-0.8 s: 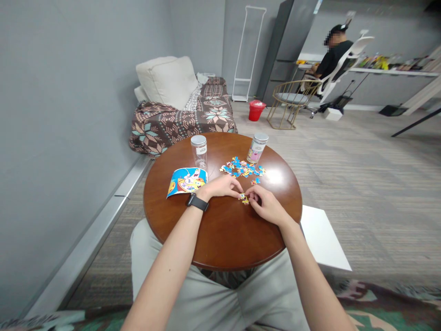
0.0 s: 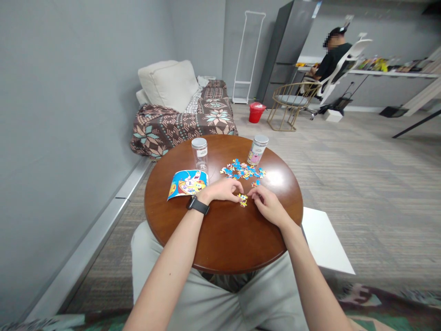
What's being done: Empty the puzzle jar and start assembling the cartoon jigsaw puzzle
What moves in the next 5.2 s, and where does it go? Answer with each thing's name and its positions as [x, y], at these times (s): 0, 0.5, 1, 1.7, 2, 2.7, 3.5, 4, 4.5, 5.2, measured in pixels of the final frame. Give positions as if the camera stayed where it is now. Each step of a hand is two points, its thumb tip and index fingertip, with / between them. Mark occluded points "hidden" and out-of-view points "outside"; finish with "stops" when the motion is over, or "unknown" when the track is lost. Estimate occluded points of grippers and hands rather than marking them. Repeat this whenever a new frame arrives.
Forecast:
left hand: [241, 201]/[241, 196] [240, 202]/[239, 197] [239, 202]/[239, 197] [241, 201]/[238, 196] [232, 182]/[232, 180] [230, 181]/[228, 178] [230, 182]/[231, 182] [232, 184]/[234, 181] [230, 183]/[226, 184] [231, 184]/[229, 179]
right hand: [256, 198]/[248, 197] [256, 198]/[249, 198] [247, 206]/[244, 200] [247, 204]/[244, 200] [262, 189]/[256, 187] [253, 194]/[246, 184] [255, 169]/[247, 168] [251, 179]/[244, 173] stops

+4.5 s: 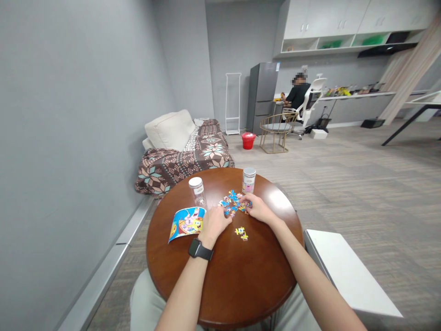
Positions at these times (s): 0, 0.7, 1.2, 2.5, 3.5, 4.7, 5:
right hand: [249, 209]/[240, 204] [251, 206]/[242, 202] [250, 207]/[242, 203] [249, 210]/[241, 205] [244, 209]/[238, 207] [243, 209]/[238, 208] [238, 215]/[233, 213]

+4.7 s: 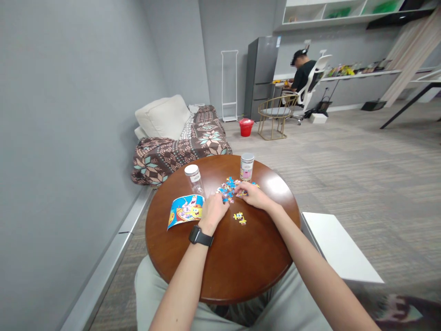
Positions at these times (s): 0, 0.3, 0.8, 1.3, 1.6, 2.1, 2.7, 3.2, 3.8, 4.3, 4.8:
blue puzzle piece: hidden [226, 200] [225, 202] [225, 204] [225, 204] [228, 203] [228, 204] [228, 205] [229, 205] [228, 191] [232, 190]
left hand: [225, 202]/[224, 200] [225, 203]/[223, 200] [227, 207]/[227, 205] [224, 207]/[222, 207] [226, 208]/[225, 208] [225, 205]/[225, 204] [226, 207]/[227, 204] [226, 208]/[228, 206] [227, 208]/[228, 206] [231, 195]/[227, 194] [230, 189]/[231, 192]
right hand: [241, 195]/[235, 194] [235, 201]/[230, 199] [232, 203]/[228, 201] [235, 199]/[230, 200] [237, 198]/[231, 200] [235, 200]/[231, 201] [232, 205]/[227, 202] [232, 206]/[227, 203] [232, 206]/[227, 201] [232, 194]/[230, 193] [234, 192]/[232, 193]

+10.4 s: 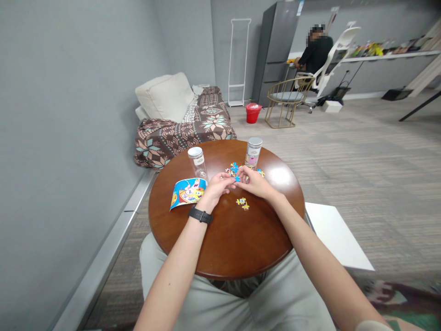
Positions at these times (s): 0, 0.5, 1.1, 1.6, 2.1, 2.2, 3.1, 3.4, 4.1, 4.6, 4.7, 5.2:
right hand: [234, 183]/[238, 178] [234, 181]/[234, 178] [234, 183]/[239, 177] [234, 183]/[239, 178] [233, 185]/[242, 180] [233, 185]/[242, 181] [233, 184]/[242, 183] [233, 183]/[242, 185] [234, 183]/[239, 185] [236, 180]/[236, 182] [236, 180]/[237, 181] [238, 176]/[239, 179]

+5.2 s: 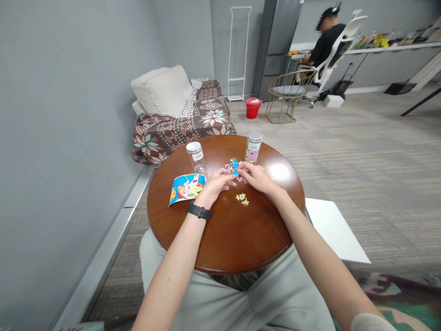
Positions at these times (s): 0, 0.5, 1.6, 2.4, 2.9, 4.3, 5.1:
blue puzzle piece: [236, 173] [235, 171] [234, 183] stops
left hand: [239, 176]/[231, 174] [237, 173]/[229, 172] [223, 175]/[225, 182] [230, 182]/[233, 183] [230, 183]/[232, 184] stops
right hand: [238, 171]/[238, 174] [237, 175]/[235, 173] [238, 183]/[234, 181] [239, 180]/[236, 180] [240, 180]/[237, 179] stops

